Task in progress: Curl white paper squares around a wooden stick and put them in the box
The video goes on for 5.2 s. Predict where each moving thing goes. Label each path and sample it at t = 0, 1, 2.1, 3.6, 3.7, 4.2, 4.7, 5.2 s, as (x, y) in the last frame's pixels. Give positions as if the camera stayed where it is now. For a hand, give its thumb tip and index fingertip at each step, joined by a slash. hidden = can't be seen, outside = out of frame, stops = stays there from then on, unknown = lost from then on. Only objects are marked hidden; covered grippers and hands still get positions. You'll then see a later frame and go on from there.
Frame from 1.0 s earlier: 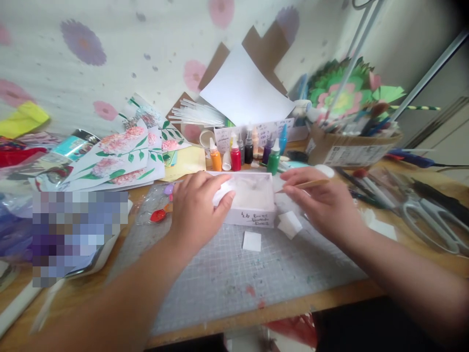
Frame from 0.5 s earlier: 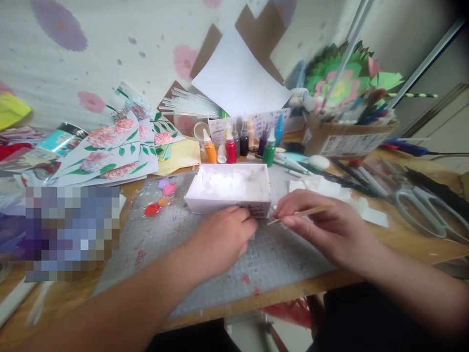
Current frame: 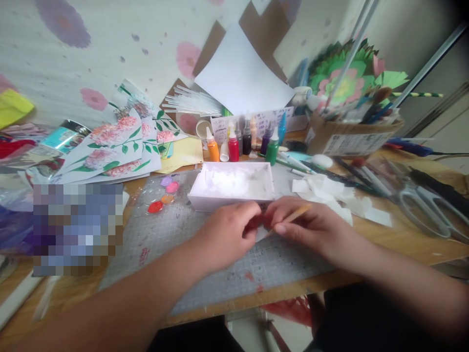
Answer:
thin wooden stick: (290, 218) (315, 211) (339, 241) (332, 228) (332, 228) (337, 225) (340, 231) (334, 230)
left hand: (250, 229)/(255, 229) (274, 231)/(265, 226) (271, 223)/(263, 220) (280, 237)/(266, 228) (278, 234)/(266, 228) (270, 222)/(264, 221) (274, 226)/(268, 225) (275, 229)/(265, 221)
right hand: (275, 226)/(275, 232) (298, 219)/(298, 224) (302, 241)/(291, 243) (299, 237)/(294, 238) (299, 235)/(294, 235) (304, 232)/(296, 231) (301, 238)/(293, 236) (297, 238)/(291, 237)

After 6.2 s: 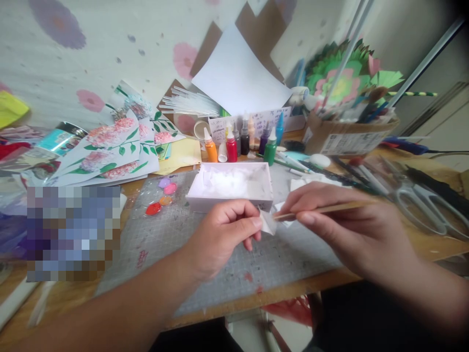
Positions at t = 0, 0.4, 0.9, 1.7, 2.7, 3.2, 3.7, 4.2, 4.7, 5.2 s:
thin wooden stick: (322, 210) (327, 168) (296, 212) (309, 208) (311, 213) (313, 211) (314, 210) (311, 212) (308, 217) (301, 174)
white paper square: (267, 223) (265, 215) (256, 210) (261, 212) (262, 215) (262, 215) (262, 217) (261, 214) (261, 214) (265, 209)
left hand: (266, 221)/(258, 231) (260, 214)/(253, 225) (259, 208)/(255, 218) (264, 212)/(265, 217) (266, 217)/(265, 224) (266, 217)/(265, 227) (266, 216)/(264, 229) (267, 215)/(263, 228) (267, 217)/(263, 226) (265, 218)/(259, 229)
right hand: (294, 215)/(288, 217) (300, 168)/(300, 172) (275, 213)/(273, 218) (284, 213)/(281, 216) (286, 219)/(283, 222) (288, 218)/(283, 219) (290, 218)/(285, 217) (286, 220)/(281, 219) (283, 223)/(281, 225) (280, 174)/(276, 179)

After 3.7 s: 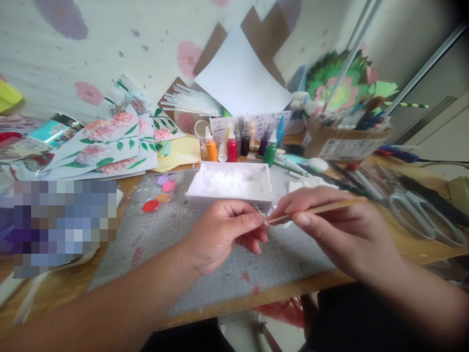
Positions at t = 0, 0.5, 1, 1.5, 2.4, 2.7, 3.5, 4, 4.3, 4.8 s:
thin wooden stick: (315, 210) (313, 212) (309, 217) (302, 175) (302, 206) (302, 205) (305, 206) (306, 208) (309, 208) (314, 205)
right hand: (291, 218)/(287, 216) (287, 220)/(283, 219) (284, 222)/(282, 225) (281, 175)/(276, 180) (279, 212)/(276, 211) (280, 211)/(275, 210) (282, 210)/(275, 210) (285, 213)/(277, 211) (287, 213)/(278, 214) (296, 212)/(285, 214)

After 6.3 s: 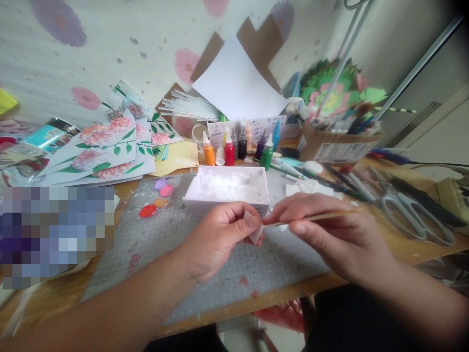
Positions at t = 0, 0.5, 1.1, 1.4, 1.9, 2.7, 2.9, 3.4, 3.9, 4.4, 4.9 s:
thin wooden stick: (309, 219) (308, 218) (301, 214) (293, 206) (285, 182) (325, 253) (324, 254) (320, 251) (323, 255) (317, 253) (317, 249)
white paper square: (255, 230) (255, 231) (257, 217) (253, 214) (227, 184) hidden hidden hidden hidden hidden hidden
left hand: (264, 215)/(258, 230) (265, 218)/(259, 224) (261, 226)/(252, 230) (248, 210)/(242, 219) (220, 184)/(220, 188) (204, 207)/(212, 192) (176, 253)/(183, 239) (155, 282)/(158, 276) (166, 281)/(170, 275) (161, 292)/(170, 292) (155, 295)/(168, 293)
right hand: (288, 227)/(281, 227) (284, 227)/(279, 228) (282, 220)/(277, 221) (276, 209)/(268, 215) (268, 178)/(265, 184) (305, 242)/(303, 245) (305, 244)/(301, 246) (302, 242)/(296, 243) (305, 249)/(299, 251) (298, 246)/(289, 245) unknown

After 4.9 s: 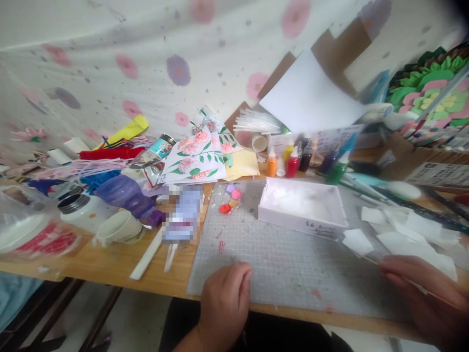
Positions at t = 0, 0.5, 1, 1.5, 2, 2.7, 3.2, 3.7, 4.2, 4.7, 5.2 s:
thin wooden stick: (417, 288) (418, 283) (422, 287) (427, 289) (425, 280) (429, 277) (430, 275) (430, 277) (437, 285) (422, 280) (419, 281)
left hand: (246, 274)/(252, 275) (245, 270)/(249, 270) (244, 268)/(247, 267) (245, 263)/(244, 260) (246, 264)/(246, 261) (245, 261)/(244, 258) (245, 259)/(244, 256) (244, 258)/(241, 255) (239, 257)/(236, 252) (242, 257)/(238, 253) (244, 256)/(240, 252)

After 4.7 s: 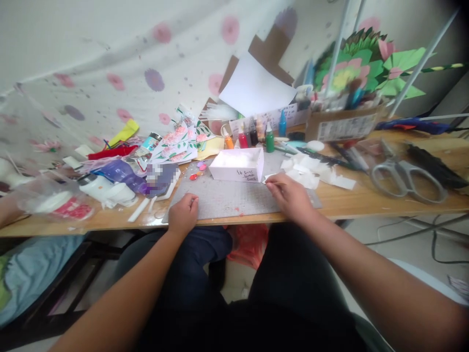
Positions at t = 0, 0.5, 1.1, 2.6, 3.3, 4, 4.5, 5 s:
thin wooden stick: (276, 185) (276, 186) (271, 133) (263, 117) (227, 149) (221, 163) (222, 163) (225, 165)
white paper square: (268, 179) (268, 179) (268, 179) hidden (207, 176) stops
left hand: (194, 199)/(195, 200) (196, 199)/(197, 200) (200, 188)/(199, 193) (267, 178)/(276, 174) (211, 171)/(210, 177) (210, 177)/(210, 183) stops
right hand: (268, 184)/(264, 187) (268, 184)/(265, 188) (262, 133)/(261, 147) (256, 118)/(253, 123) (219, 155)/(218, 153) (217, 170)/(210, 167) (219, 170)/(212, 166) (221, 173)/(212, 168)

